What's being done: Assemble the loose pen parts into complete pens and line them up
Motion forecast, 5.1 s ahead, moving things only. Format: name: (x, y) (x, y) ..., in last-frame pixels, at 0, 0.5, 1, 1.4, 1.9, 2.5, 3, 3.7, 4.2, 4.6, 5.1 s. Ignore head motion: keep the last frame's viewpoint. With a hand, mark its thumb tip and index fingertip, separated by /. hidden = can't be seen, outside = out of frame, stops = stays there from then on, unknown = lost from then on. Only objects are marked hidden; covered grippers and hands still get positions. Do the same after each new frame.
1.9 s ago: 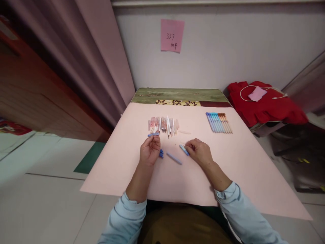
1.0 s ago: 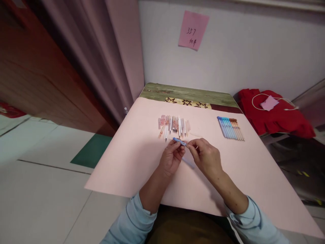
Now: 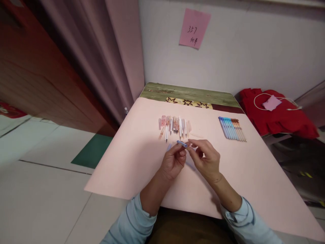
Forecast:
blue pen upper barrel with clip: (182, 144) (167, 136) (152, 132) (153, 134) (152, 133) (171, 139) (175, 140) (178, 141) (181, 144) (172, 138) (164, 135)
left hand: (182, 145)/(182, 144) (167, 137)/(167, 136) (151, 134)/(151, 131) (153, 134)/(153, 133) (152, 134)/(152, 132) (172, 141)/(172, 138) (175, 142)/(176, 139) (179, 142)/(179, 140) (178, 143)/(179, 141) (170, 139)/(171, 136) (164, 136)/(163, 134)
right hand: (191, 148)/(190, 142) (211, 140)/(210, 137) (203, 150)/(200, 150) (179, 136)/(177, 136) (173, 134)/(174, 135) (195, 142)/(194, 142) (192, 145)/(192, 142) (187, 146)/(186, 145) (191, 146)/(191, 145) (217, 141)/(215, 143) (204, 152)/(202, 155)

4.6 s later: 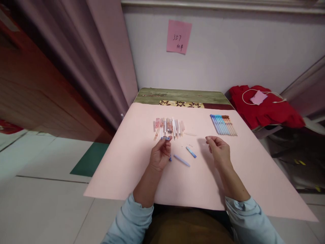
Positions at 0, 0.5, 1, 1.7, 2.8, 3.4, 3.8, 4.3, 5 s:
blue pen upper barrel with clip: (166, 138) (158, 137) (151, 135) (149, 137) (157, 136) (162, 138) (149, 136) (144, 136) (146, 136)
pale blue pen lower barrel: (163, 152) (163, 152) (163, 152) (163, 152) (185, 135) (172, 133) (155, 128) (150, 127) (152, 128)
left hand: (164, 139)/(165, 137) (158, 137)/(157, 136) (149, 137)/(151, 134) (148, 137)/(149, 134) (156, 135)/(160, 135) (163, 136)/(166, 137) (149, 136)/(151, 134) (144, 135)/(146, 134) (145, 135)/(148, 134)
right hand: (207, 137)/(207, 139) (197, 149)/(196, 152) (198, 153)/(196, 156) (174, 149)/(170, 148) (185, 127)/(182, 127) (174, 124)/(174, 127) (180, 124)/(179, 126) (161, 143)/(165, 141) (170, 144)/(172, 142)

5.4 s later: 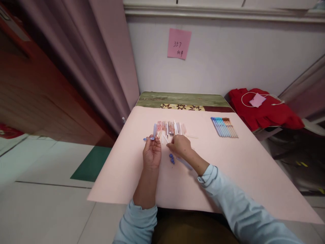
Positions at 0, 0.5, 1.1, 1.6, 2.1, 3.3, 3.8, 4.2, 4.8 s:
blue pen upper barrel with clip: (149, 139) (150, 139) (151, 140) (155, 140) (171, 143) (171, 143) (172, 143) (171, 143) (167, 142)
pale blue pen lower barrel: (155, 131) (156, 131) (157, 131) (161, 133) (181, 140) (181, 141) (182, 141) (181, 140) (189, 146)
white ink refill: hidden hidden hidden (179, 131) (201, 124) (197, 133) (196, 132) (191, 136) (184, 140)
left hand: (149, 138)/(151, 137) (150, 139)/(152, 137) (151, 139)/(153, 138) (155, 139)/(156, 138) (172, 142)/(174, 143) (173, 142)/(174, 143) (174, 143)/(176, 144) (172, 142)/(173, 143) (168, 141)/(171, 141)
right hand: (170, 145)/(174, 144) (174, 139)/(175, 143) (178, 138)/(179, 141) (181, 138)/(181, 141) (194, 132)/(194, 134) (192, 136)/(186, 134) (192, 137)/(188, 145) (181, 144)/(182, 138) (190, 149)/(191, 149)

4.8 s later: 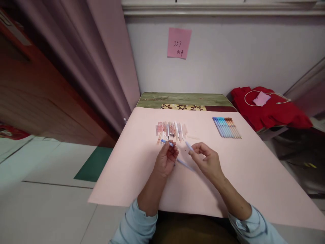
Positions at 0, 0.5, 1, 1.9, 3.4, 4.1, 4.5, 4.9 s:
pale blue pen lower barrel: (190, 148) (192, 155) (192, 155) (185, 152) (186, 151) (184, 153) stops
white ink refill: (185, 141) (180, 148) (179, 147) hidden hidden hidden hidden hidden
left hand: (169, 142)/(172, 142) (172, 143)/(174, 142) (173, 143)/(174, 143) (176, 144)/(178, 144) (175, 143)/(176, 144) (176, 144)/(177, 144) (174, 143)/(177, 144) (177, 144)/(179, 145)
right hand: (190, 151)/(191, 151) (189, 155)/(188, 154) (188, 153)/(189, 153) (189, 152)/(189, 160) (190, 152)/(190, 163) (188, 155)/(188, 162) (186, 154)/(183, 161) (185, 158)/(187, 162)

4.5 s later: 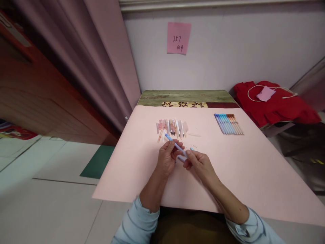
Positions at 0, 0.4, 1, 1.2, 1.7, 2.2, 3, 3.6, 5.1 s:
blue pen upper barrel with clip: (171, 139) (172, 139) (173, 139) (170, 139) (170, 141) (168, 140) (169, 140) (179, 143) (176, 140)
pale blue pen lower barrel: (182, 150) (184, 152) (185, 152) (185, 153) (195, 148) (191, 147) (185, 149) hidden (190, 150)
white ink refill: hidden hidden hidden (179, 147) (187, 144) (180, 143) (178, 148) hidden (180, 150)
left hand: (174, 141)/(177, 142) (177, 142)/(179, 142) (178, 142)/(180, 143) (177, 141)/(179, 142) (170, 140)/(172, 140) (167, 141)/(170, 137) (168, 141)/(171, 138) (186, 145)/(183, 143) (169, 137)/(170, 138)
right hand: (186, 151)/(184, 159) (185, 155)/(188, 159) (185, 154)/(186, 158) (186, 155)/(188, 160) (197, 152)/(196, 155) (193, 149)/(192, 150) (186, 147)/(185, 148) (189, 145)/(187, 143) (191, 142)/(188, 142)

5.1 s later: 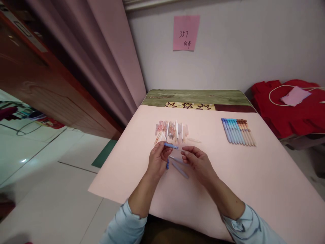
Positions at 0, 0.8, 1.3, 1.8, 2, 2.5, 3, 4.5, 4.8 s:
blue pen upper barrel with clip: (171, 146) (166, 146) (163, 145) (169, 147) (170, 146) (171, 147) (175, 148) (181, 155) (182, 156)
left hand: (164, 142)/(165, 143) (162, 145)/(163, 143) (162, 146)/(163, 143) (162, 142)/(164, 143) (163, 142)/(165, 143) (164, 142)/(166, 143) (168, 144)/(169, 145) (182, 157)/(183, 154) (183, 156)/(181, 157)
right hand: (184, 151)/(184, 149) (188, 149)/(185, 148) (188, 148)/(184, 149) (187, 149)/(185, 149) (188, 150)/(185, 150) (186, 150)/(184, 150) (186, 151)/(185, 149) (185, 152)/(186, 156) (183, 154)/(185, 158)

